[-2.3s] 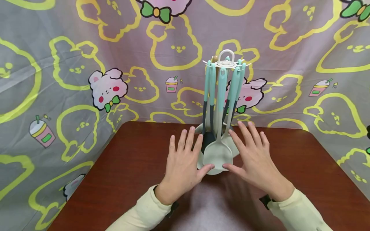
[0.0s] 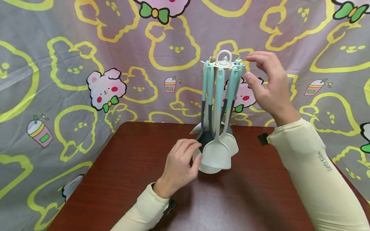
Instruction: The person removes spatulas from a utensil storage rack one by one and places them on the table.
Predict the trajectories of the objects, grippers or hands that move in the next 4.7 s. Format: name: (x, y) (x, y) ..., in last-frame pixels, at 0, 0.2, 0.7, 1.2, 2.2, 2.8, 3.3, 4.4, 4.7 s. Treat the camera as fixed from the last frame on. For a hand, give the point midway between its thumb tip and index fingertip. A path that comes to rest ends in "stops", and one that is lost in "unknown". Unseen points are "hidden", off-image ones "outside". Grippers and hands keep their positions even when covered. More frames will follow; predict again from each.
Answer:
left hand: (200, 150) (203, 151) (203, 153) (203, 154) (205, 151) (206, 147) (206, 137) (210, 127) (214, 126)
right hand: (249, 65) (245, 63) (236, 67) stops

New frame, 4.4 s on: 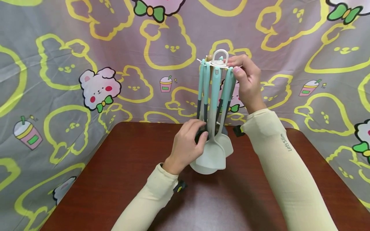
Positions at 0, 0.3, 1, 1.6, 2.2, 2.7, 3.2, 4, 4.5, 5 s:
white spatula with mint handle: (213, 122) (213, 122) (213, 121) (213, 120) (213, 120) (212, 120) (211, 119) (211, 119) (210, 120) (205, 121)
left hand: (206, 128) (209, 127) (215, 129) (214, 128) (215, 125) (213, 124) (213, 124) (212, 123) (211, 125) (207, 127)

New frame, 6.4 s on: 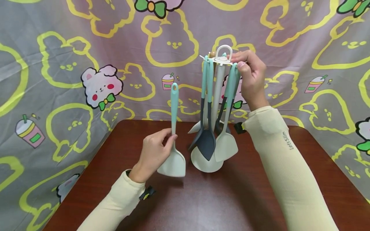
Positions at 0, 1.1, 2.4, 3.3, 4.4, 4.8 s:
white spatula with mint handle: (173, 130) (134, 132) (112, 141) (110, 147) (108, 148) (108, 149)
left hand: (175, 135) (134, 137) (111, 143) (107, 150) (104, 153) (104, 153)

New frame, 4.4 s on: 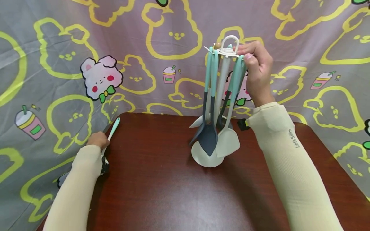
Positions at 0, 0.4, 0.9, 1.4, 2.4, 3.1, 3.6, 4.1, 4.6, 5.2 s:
white spatula with mint handle: (108, 141) (108, 142) (108, 142) (108, 143) (108, 142) (120, 122) (105, 148) stops
left hand: (104, 146) (104, 146) (104, 146) (104, 146) (105, 147) (120, 123) (135, 118) (153, 115) (163, 113) (183, 117)

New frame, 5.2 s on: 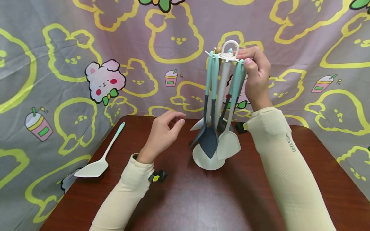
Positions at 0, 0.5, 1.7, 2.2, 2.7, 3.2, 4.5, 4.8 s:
left hand: (184, 119) (201, 120) (217, 111) (217, 112) (216, 111) (216, 111) (210, 108) (210, 107)

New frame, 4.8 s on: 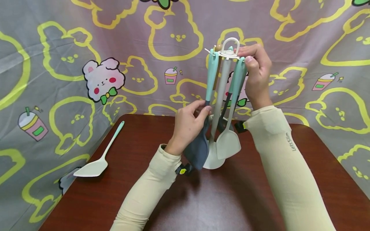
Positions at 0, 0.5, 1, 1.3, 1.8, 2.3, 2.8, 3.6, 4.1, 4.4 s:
dark gray spatula with mint handle: (207, 105) (206, 104) (206, 103) (206, 103) (204, 102) (203, 102) (203, 101) (200, 102) (193, 102) (187, 103)
left hand: (210, 106) (209, 105) (208, 104) (208, 103) (206, 102) (205, 101) (205, 100) (203, 100) (197, 103) (191, 106)

